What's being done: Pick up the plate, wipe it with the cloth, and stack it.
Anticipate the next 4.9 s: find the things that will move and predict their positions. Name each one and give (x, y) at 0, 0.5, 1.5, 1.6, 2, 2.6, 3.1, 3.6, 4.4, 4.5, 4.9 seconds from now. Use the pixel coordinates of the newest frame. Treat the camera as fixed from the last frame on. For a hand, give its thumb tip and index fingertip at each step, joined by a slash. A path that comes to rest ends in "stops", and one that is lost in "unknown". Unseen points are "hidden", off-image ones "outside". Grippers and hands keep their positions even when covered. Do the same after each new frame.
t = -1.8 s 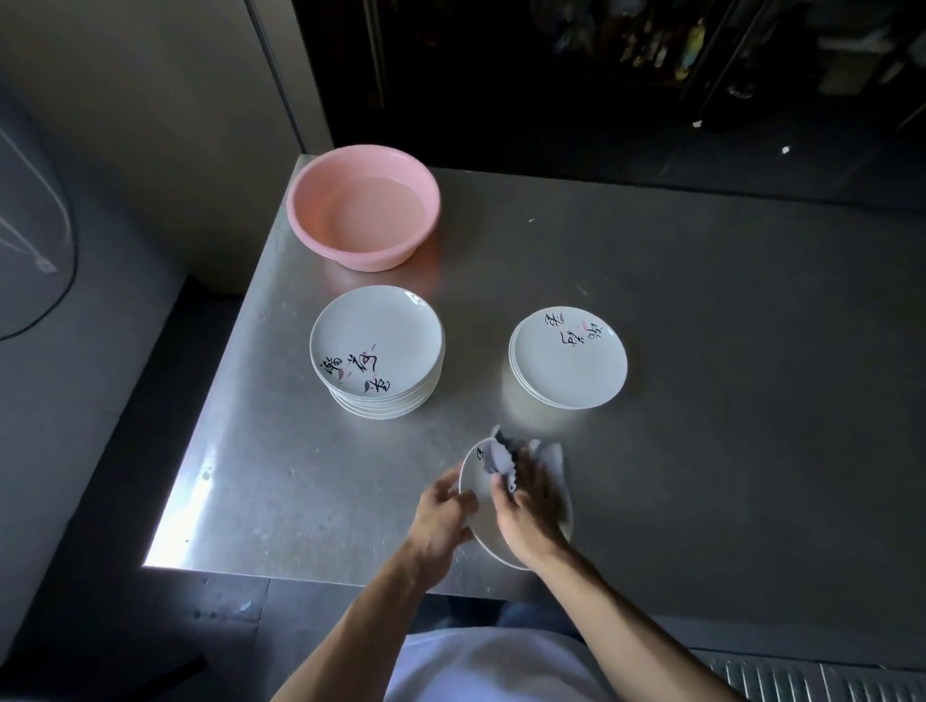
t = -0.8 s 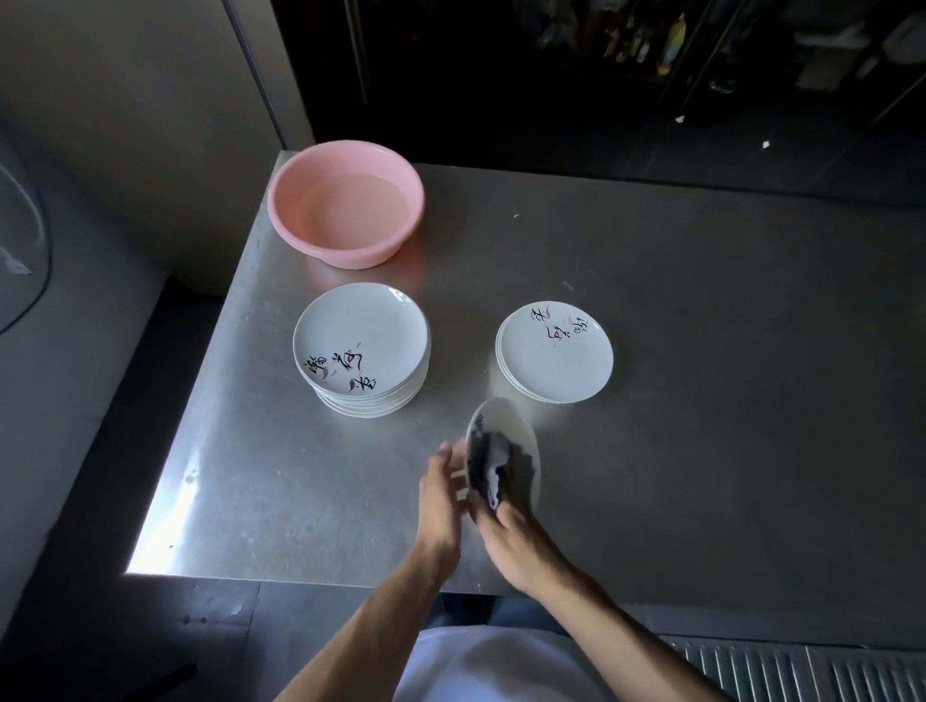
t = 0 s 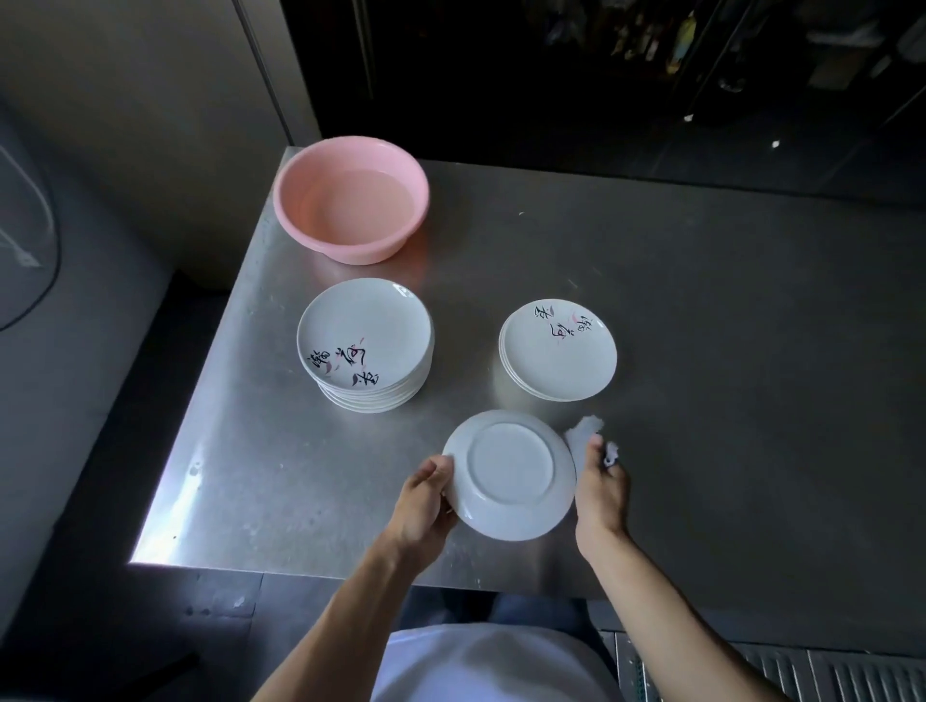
grey cloth: (589, 440) (498, 471) (480, 439) (518, 425) (500, 435) (503, 414) (536, 412) (519, 431) (508, 436) (497, 436) (520, 426)
white plate with calligraphy: (508, 475) (504, 482) (507, 486) (507, 489) (516, 493) (516, 469) (516, 466) (509, 492) (499, 499) (499, 500) (497, 481)
left hand: (451, 460)/(466, 467) (457, 481)/(472, 474) (489, 469)/(502, 468) (487, 469)/(497, 457) (497, 478)/(510, 473) (492, 481)/(500, 468) (502, 498)/(492, 483) (483, 473)/(497, 459) (480, 484)/(490, 451) (481, 486)/(492, 456) (467, 479)/(480, 441)
right hand: (592, 438)/(573, 443) (482, 509)/(478, 468) (482, 451)/(462, 431) (520, 435)/(506, 414) (507, 453)/(490, 427) (521, 419)/(510, 408) (540, 412)/(529, 398) (527, 425)/(512, 419) (513, 451)/(520, 420) (501, 455)/(503, 420) (511, 437)/(512, 407)

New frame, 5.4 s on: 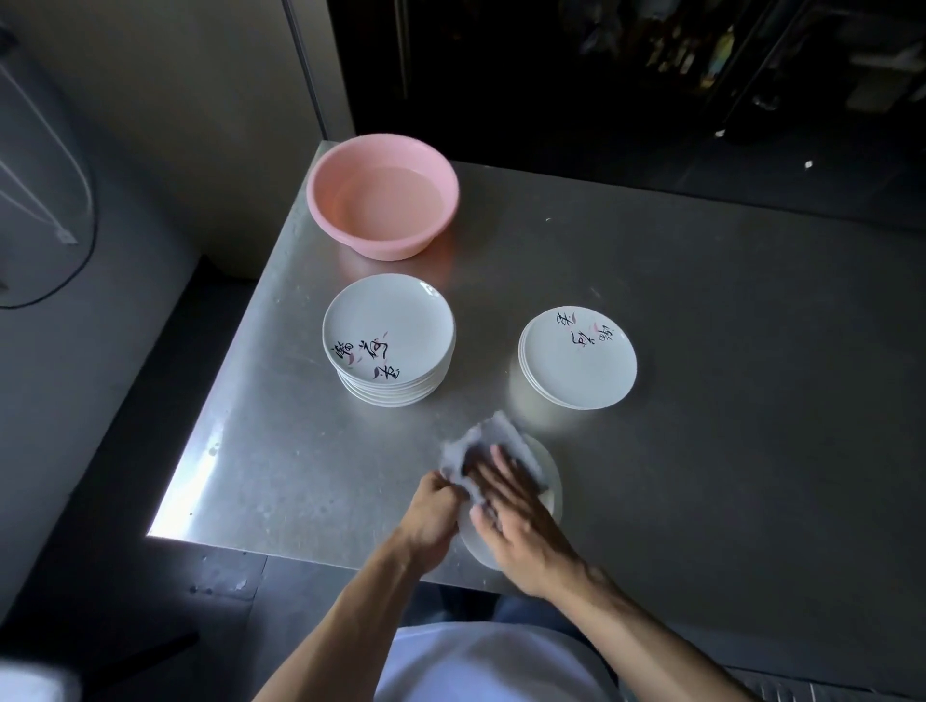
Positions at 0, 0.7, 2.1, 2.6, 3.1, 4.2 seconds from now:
grey cloth: (488, 454) (510, 434) (520, 467) (536, 428) (575, 468) (577, 447)
white plate with calligraphy: (509, 501) (501, 473) (524, 466) (547, 432) (559, 364) (582, 353)
left hand: (484, 493)/(495, 473) (483, 472)/(493, 460) (465, 447)/(478, 445) (478, 419)/(491, 411) (506, 355)/(507, 349) (527, 347)/(517, 337)
right hand: (474, 498)/(473, 454) (509, 447)/(518, 418) (489, 494)/(480, 459) (506, 464)/(496, 429) (587, 469)/(576, 477) (591, 418)/(575, 423)

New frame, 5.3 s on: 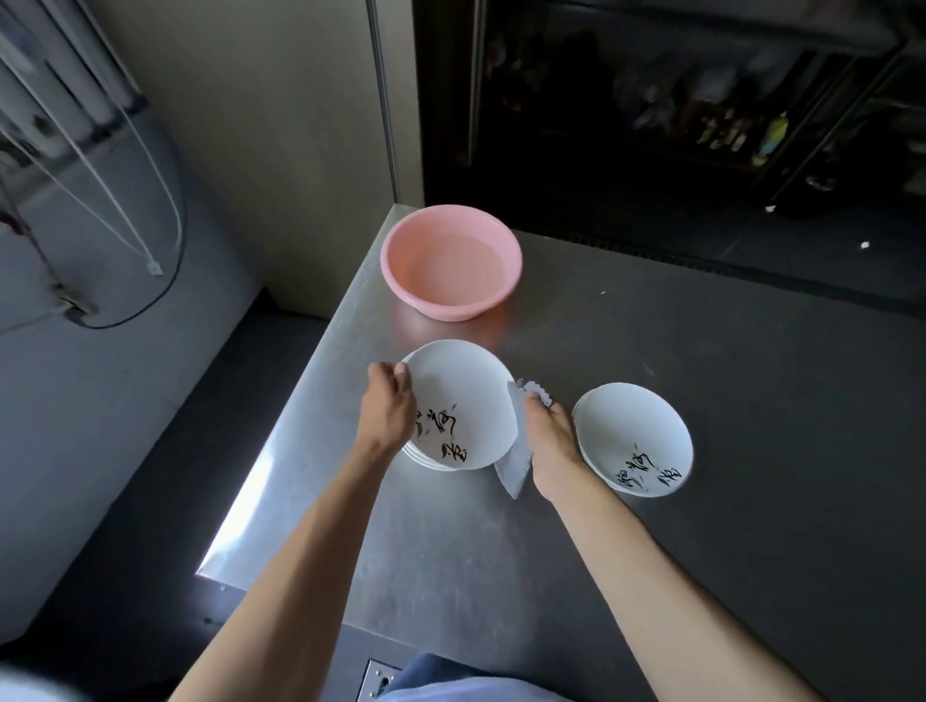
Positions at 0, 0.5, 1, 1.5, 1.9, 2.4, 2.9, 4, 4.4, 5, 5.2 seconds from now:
grey cloth: (519, 439) (607, 491) (592, 578) (572, 586) (531, 523) (565, 536) (596, 540) (532, 552) (516, 559) (583, 541) (514, 559)
white plate with calligraphy: (457, 404) (564, 518) (562, 564) (561, 572) (575, 575) (570, 577) (568, 576) (570, 599) (571, 598) (554, 564) (567, 592)
left hand: (399, 365)/(402, 388) (510, 476)/(540, 469) (508, 526)/(527, 517) (502, 534)/(528, 530) (526, 547)/(545, 543) (522, 535)/(540, 523) (531, 581)/(531, 540) (538, 596)/(548, 570) (538, 607)/(537, 583) (519, 585)/(523, 565) (538, 597)/(535, 581)
right hand: (530, 394)/(521, 402) (569, 489)/(567, 460) (565, 600)/(558, 566) (551, 610)/(538, 572) (524, 543)/(507, 524) (550, 563)/(549, 522) (573, 542)/(582, 521) (532, 573)/(530, 535) (520, 582)/(510, 546) (558, 539)/(574, 525) (522, 564)/(506, 538)

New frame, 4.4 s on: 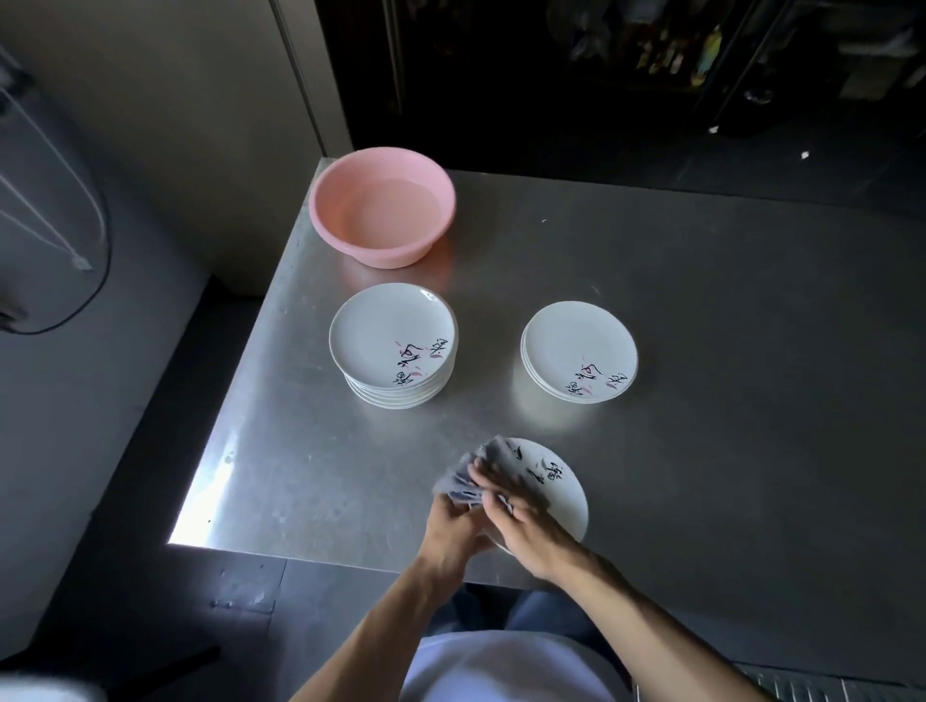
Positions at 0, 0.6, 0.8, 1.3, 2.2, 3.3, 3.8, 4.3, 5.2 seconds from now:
grey cloth: (477, 475) (540, 451) (472, 473) (529, 469) (595, 425) (532, 452) (535, 413) (556, 421) (532, 425)
white plate with calligraphy: (532, 501) (515, 475) (529, 497) (490, 472) (520, 462) (513, 470) (528, 463) (523, 468) (517, 479)
left hand: (500, 511)/(499, 493) (483, 498)/(484, 480) (500, 504)/(498, 493) (460, 483)/(475, 461) (458, 452)/(477, 462) (466, 442)/(486, 446) (496, 456)/(506, 458) (492, 476)/(496, 463) (490, 468)/(502, 454)
right hand: (482, 493)/(472, 465) (515, 450)/(532, 439) (478, 473)/(465, 458) (512, 476)/(503, 454) (576, 419)/(565, 420) (526, 479)/(525, 445) (532, 410)/(531, 392) (549, 413)/(542, 416) (527, 431)/(524, 415)

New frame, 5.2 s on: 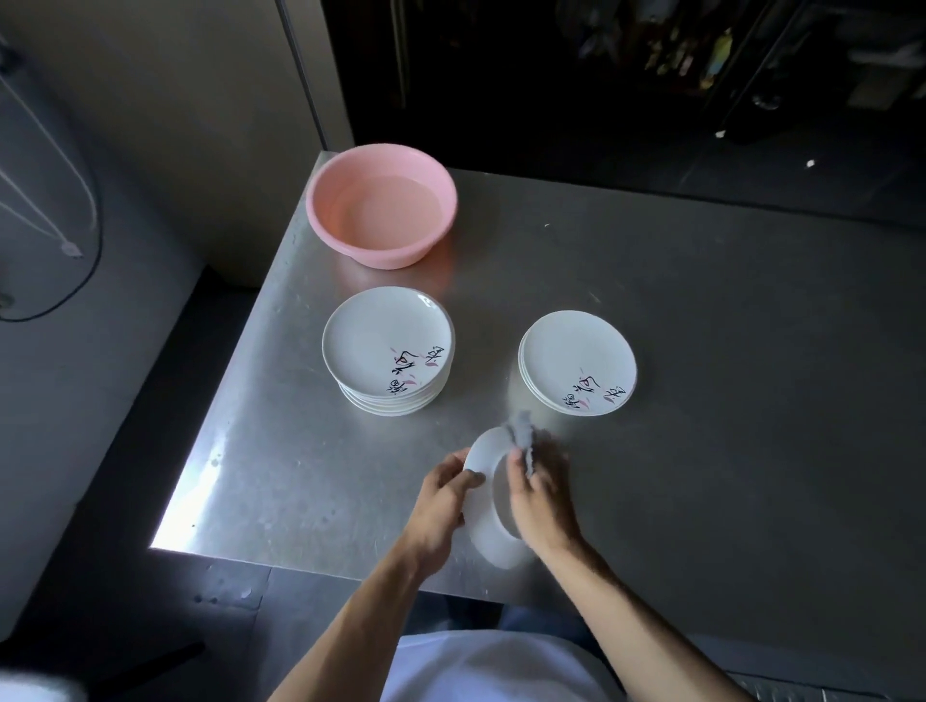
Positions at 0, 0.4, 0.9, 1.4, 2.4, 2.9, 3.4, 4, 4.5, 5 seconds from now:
grey cloth: (527, 440) (486, 453) (480, 447) (534, 424) (526, 434) (489, 457) (505, 478) (586, 432) (541, 475) (582, 482)
white plate with calligraphy: (509, 495) (505, 501) (511, 487) (510, 480) (495, 477) (504, 499) (489, 477) (512, 481) (504, 461) (543, 372)
left hand: (482, 484)/(494, 469) (486, 486)/(496, 479) (479, 479)/(491, 476) (493, 485)/(485, 476) (486, 469)/(489, 448) (486, 490)/(498, 486) (465, 468)/(480, 462) (452, 459)/(474, 460) (441, 441)/(470, 451) (484, 361)/(508, 366)
right hand: (521, 447)/(519, 428) (482, 476)/(471, 442) (479, 465)/(466, 437) (531, 430)/(522, 413) (519, 444)/(514, 413) (487, 485)/(480, 445) (482, 523)/(500, 463) (591, 437)/(576, 435) (514, 515)/(501, 486) (589, 478)/(583, 467)

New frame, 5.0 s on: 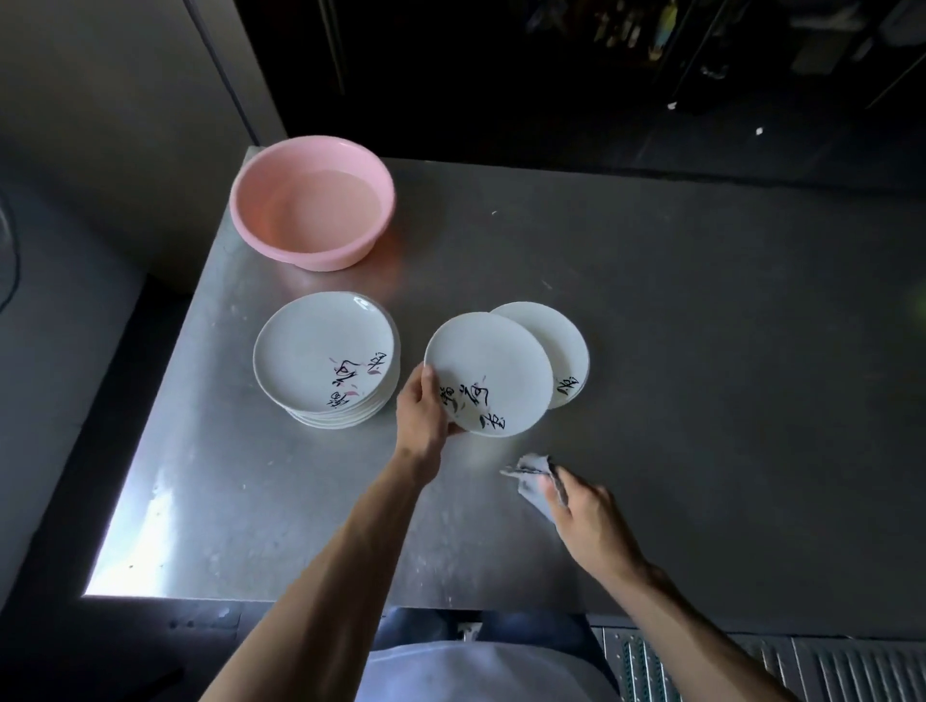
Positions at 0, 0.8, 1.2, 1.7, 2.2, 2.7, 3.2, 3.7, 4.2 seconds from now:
grey cloth: (535, 482) (543, 475) (532, 472) (435, 393) (378, 355) (417, 342) (471, 503) (475, 489) (474, 459)
white plate with calligraphy: (488, 373) (537, 344) (531, 351) stops
white plate with calligraphy: (324, 352) (324, 352) (324, 352) (324, 352) (321, 356) (350, 368) (478, 499) (480, 496) (488, 504)
left hand: (426, 366)/(453, 369) (478, 332)/(488, 356) (474, 354)/(480, 354) (331, 324)/(321, 299) (254, 364)/(261, 380) (271, 357)/(279, 343) (415, 476)/(440, 462) (416, 478)/(440, 473) (433, 481)/(447, 464)
right hand: (542, 478)/(537, 465) (546, 451)/(542, 456) (539, 437)/(533, 451) (445, 363)/(434, 354) (370, 345)/(371, 327) (423, 340)/(406, 335) (446, 526)/(440, 484) (442, 514)/(440, 476) (453, 466)/(455, 438)

